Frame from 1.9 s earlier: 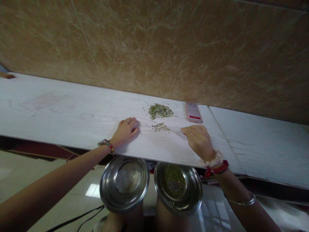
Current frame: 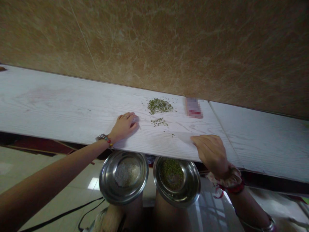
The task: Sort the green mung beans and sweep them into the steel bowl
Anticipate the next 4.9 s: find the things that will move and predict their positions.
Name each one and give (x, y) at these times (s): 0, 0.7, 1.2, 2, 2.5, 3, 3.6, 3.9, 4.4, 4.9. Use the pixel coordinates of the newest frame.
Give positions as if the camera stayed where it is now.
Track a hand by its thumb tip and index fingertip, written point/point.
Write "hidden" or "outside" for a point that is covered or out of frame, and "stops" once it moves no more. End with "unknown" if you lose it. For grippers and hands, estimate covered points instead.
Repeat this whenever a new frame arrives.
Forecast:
translucent white plastic scraper: (185, 137) (187, 142) (187, 136) (185, 144) (184, 136) (180, 132) (180, 127) (177, 130) (174, 133) (175, 136)
right hand: (198, 143)/(188, 140) (202, 148)/(190, 144) (199, 140)/(188, 135) (198, 149)/(188, 147) (196, 139)/(188, 139) (191, 135)/(184, 134) (190, 129)/(185, 128) (187, 132)/(180, 132) (185, 134)/(177, 134) (185, 135)/(179, 136)

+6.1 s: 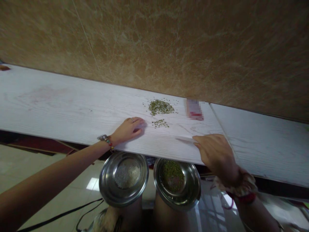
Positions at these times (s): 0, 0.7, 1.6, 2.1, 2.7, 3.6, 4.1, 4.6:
translucent white plastic scraper: (186, 139) (180, 126) (179, 130) (179, 131) (177, 132) (177, 140) (182, 137) (180, 162)
right hand: (195, 142)/(190, 142) (187, 125)/(183, 125) (188, 131)/(182, 131) (188, 134)/(183, 134) (187, 134)/(180, 133) (187, 139)/(180, 140) (193, 140)/(187, 140) (198, 166)/(187, 167)

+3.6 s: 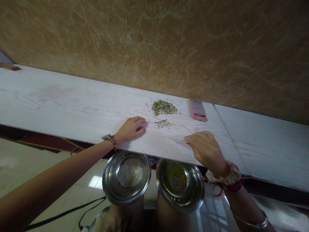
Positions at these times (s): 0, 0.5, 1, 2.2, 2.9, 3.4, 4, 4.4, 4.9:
translucent white plastic scraper: (180, 140) (186, 138) (183, 162) (178, 125) (178, 126) (177, 129) (175, 133) (178, 133) (179, 131)
right hand: (190, 140)/(183, 141) (197, 141)/(190, 141) (202, 168)/(191, 168) (187, 126)/(180, 125) (187, 127)/(180, 126) (186, 131)/(178, 129) (186, 134)/(177, 133) (188, 133)/(181, 132) (188, 132)/(183, 131)

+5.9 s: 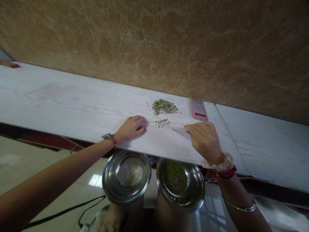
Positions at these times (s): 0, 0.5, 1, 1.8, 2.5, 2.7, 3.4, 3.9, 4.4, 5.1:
translucent white plastic scraper: (180, 129) (180, 131) (179, 129) (177, 126) (175, 121) (176, 124) (176, 130) (181, 137) (183, 139) (183, 139)
right hand: (191, 129)/(182, 128) (190, 133)/(184, 132) (188, 130)/(181, 129) (186, 126)/(180, 125) (183, 121)/(177, 120) (186, 125)/(179, 124) (186, 130)/(179, 129) (193, 138)/(185, 137) (196, 142)/(188, 140) (195, 141)/(187, 139)

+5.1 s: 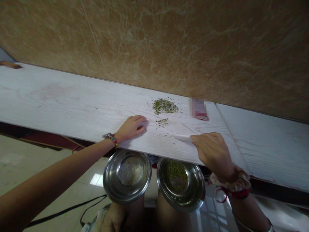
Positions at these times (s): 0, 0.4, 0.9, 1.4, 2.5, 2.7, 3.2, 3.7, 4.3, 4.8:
translucent white plastic scraper: (183, 139) (182, 136) (180, 135) (179, 132) (177, 129) (175, 128) (174, 130) (171, 128) (171, 132) (173, 139)
right hand: (196, 141)/(187, 139) (193, 138)/(184, 136) (192, 137)/(183, 136) (190, 133)/(183, 132) (186, 131)/(179, 129) (184, 129)/(178, 128) (183, 130)/(176, 130) (180, 128)/(174, 127) (181, 131)/(173, 131) (183, 135)/(176, 138)

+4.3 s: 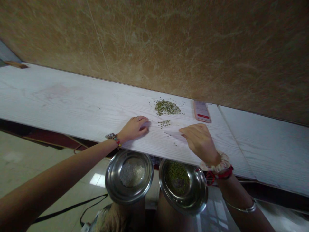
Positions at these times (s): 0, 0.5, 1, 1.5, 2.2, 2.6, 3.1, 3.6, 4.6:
translucent white plastic scraper: (174, 133) (176, 141) (182, 142) (196, 142) (185, 139) (185, 157) (187, 167) (186, 133) (178, 125)
left hand: (146, 128)/(149, 123) (146, 128)/(149, 124) (149, 136)/(153, 134) (150, 136)/(153, 135) (150, 135)/(153, 133) (149, 135)/(153, 133) (149, 134)/(153, 133) (148, 131)/(151, 128) (145, 128)/(149, 125)
right hand: (184, 133)/(177, 132) (186, 137)/(179, 139) (193, 141)/(185, 142) (205, 145)/(201, 142) (194, 139)/(188, 139) (199, 156)/(192, 158) (205, 170)/(195, 171) (195, 134)/(189, 132) (186, 125)/(180, 124)

